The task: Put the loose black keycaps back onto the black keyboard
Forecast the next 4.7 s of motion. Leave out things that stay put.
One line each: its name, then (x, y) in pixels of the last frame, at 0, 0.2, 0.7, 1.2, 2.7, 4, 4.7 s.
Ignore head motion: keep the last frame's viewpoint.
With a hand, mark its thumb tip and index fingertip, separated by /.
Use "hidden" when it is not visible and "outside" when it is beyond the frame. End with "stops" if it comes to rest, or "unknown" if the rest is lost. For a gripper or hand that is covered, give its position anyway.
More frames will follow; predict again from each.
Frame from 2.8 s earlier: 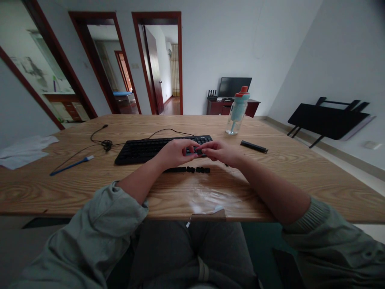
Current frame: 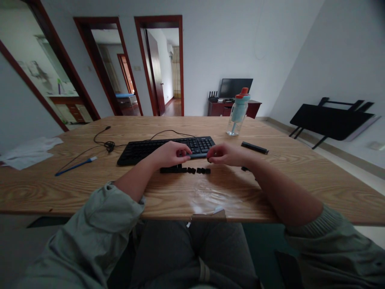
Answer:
small black keycap: (209, 159) (200, 156) (198, 156) (158, 135) (178, 142) (197, 138) (206, 139)
left hand: (190, 159)/(191, 156) (198, 162)/(198, 156) (196, 161)/(199, 156) (159, 134)/(159, 135) (178, 143)/(178, 142) (197, 138)/(195, 136) (207, 141)/(204, 142)
right hand: (210, 161)/(208, 162) (200, 156)/(198, 154) (199, 156)/(199, 153) (212, 145)/(212, 143) (210, 154)/(208, 155) (204, 146)/(205, 142) (207, 144)/(207, 143)

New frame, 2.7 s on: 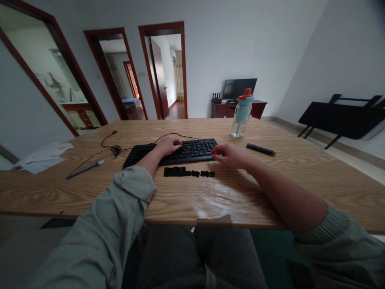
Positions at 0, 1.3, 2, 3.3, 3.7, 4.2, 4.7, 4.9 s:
small black keycap: (181, 144) (200, 140) (209, 142) (182, 145) (181, 146) hidden hidden hidden
left hand: (182, 146)/(182, 145) (200, 140)/(198, 139) (211, 144)/(207, 144) (181, 146)/(183, 145) (182, 146)/(182, 147) unknown
right hand: (213, 156)/(211, 157) (208, 148)/(208, 145) (211, 147)/(211, 145) (216, 146)/(215, 147) (221, 144)/(220, 144) (239, 165)/(238, 163) stops

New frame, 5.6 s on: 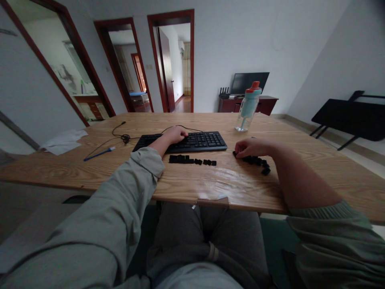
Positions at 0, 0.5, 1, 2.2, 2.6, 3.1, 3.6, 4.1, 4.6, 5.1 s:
right hand: (236, 158)/(238, 156) (235, 157)/(236, 155) (235, 156)/(235, 154) (233, 154)/(237, 155) (233, 155)/(238, 156) (232, 154)/(236, 155) (232, 153)/(238, 155) (231, 152)/(239, 155) (235, 145)/(237, 146) (232, 149)/(236, 147)

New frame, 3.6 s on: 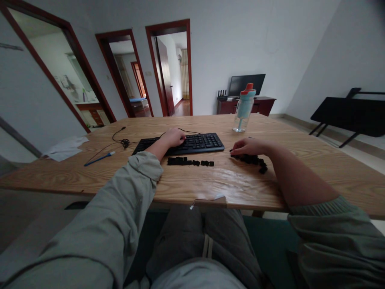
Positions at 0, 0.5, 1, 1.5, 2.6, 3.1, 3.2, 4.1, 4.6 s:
small black keycap: (231, 151) (231, 151) (231, 150) (230, 148) (205, 141) (201, 146) (196, 147) (189, 156) (189, 158)
left hand: (183, 141)/(185, 140) (178, 141)/(185, 139) (179, 142)/(186, 140) (178, 139)/(184, 133) (204, 147)/(205, 144) (198, 150)/(200, 149) (195, 150)/(196, 148) (188, 159)/(188, 160) (186, 156)/(187, 156)
right hand: (229, 154)/(236, 156) (228, 153)/(236, 156) (232, 146)/(235, 147) (229, 150)/(233, 149) (204, 141)/(207, 139) (200, 147)/(205, 145) (203, 145)/(206, 145) (213, 150)/(213, 151) (226, 147)/(224, 147)

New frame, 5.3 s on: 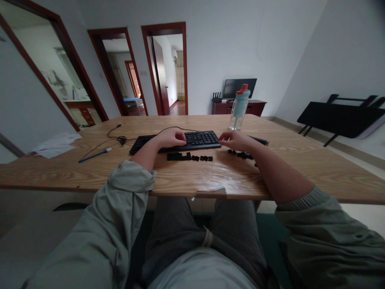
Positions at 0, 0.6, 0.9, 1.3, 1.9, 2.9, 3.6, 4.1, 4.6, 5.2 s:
small black keycap: (230, 151) (230, 151) (230, 151) (230, 151) (230, 151) (230, 151) (230, 151) (230, 151) (222, 149) (208, 141)
left hand: (185, 145)/(185, 144) (181, 138)/(185, 138) (184, 142)/(184, 141) (183, 153)/(183, 152) (183, 155)/(182, 154) (188, 148)/(188, 147) (190, 155)/(192, 154) (188, 155)/(188, 155) (196, 145)/(195, 144) (208, 148)/(209, 142)
right hand: (221, 143)/(220, 144) (220, 143)/(220, 144) (220, 144)/(220, 144) (220, 145)/(220, 144) (219, 145)/(220, 144) (220, 146)/(219, 145) (219, 146)/(219, 146) (223, 146)/(221, 145) (224, 153)/(222, 152) (208, 142)/(207, 139)

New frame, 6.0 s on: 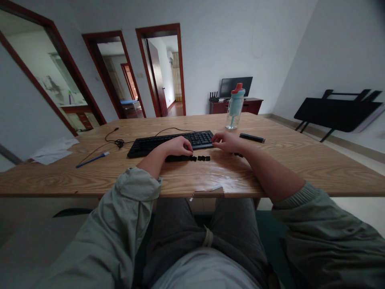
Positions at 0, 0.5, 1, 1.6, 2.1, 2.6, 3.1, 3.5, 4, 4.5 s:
left hand: (191, 155)/(192, 154) (190, 155)/(191, 155) (190, 155)/(190, 155) (192, 157)/(193, 156) (190, 158)/(190, 157) (192, 158)/(193, 157) (194, 159)/(194, 158) (194, 159)/(193, 157) (200, 159)/(200, 157) (198, 158)/(197, 158)

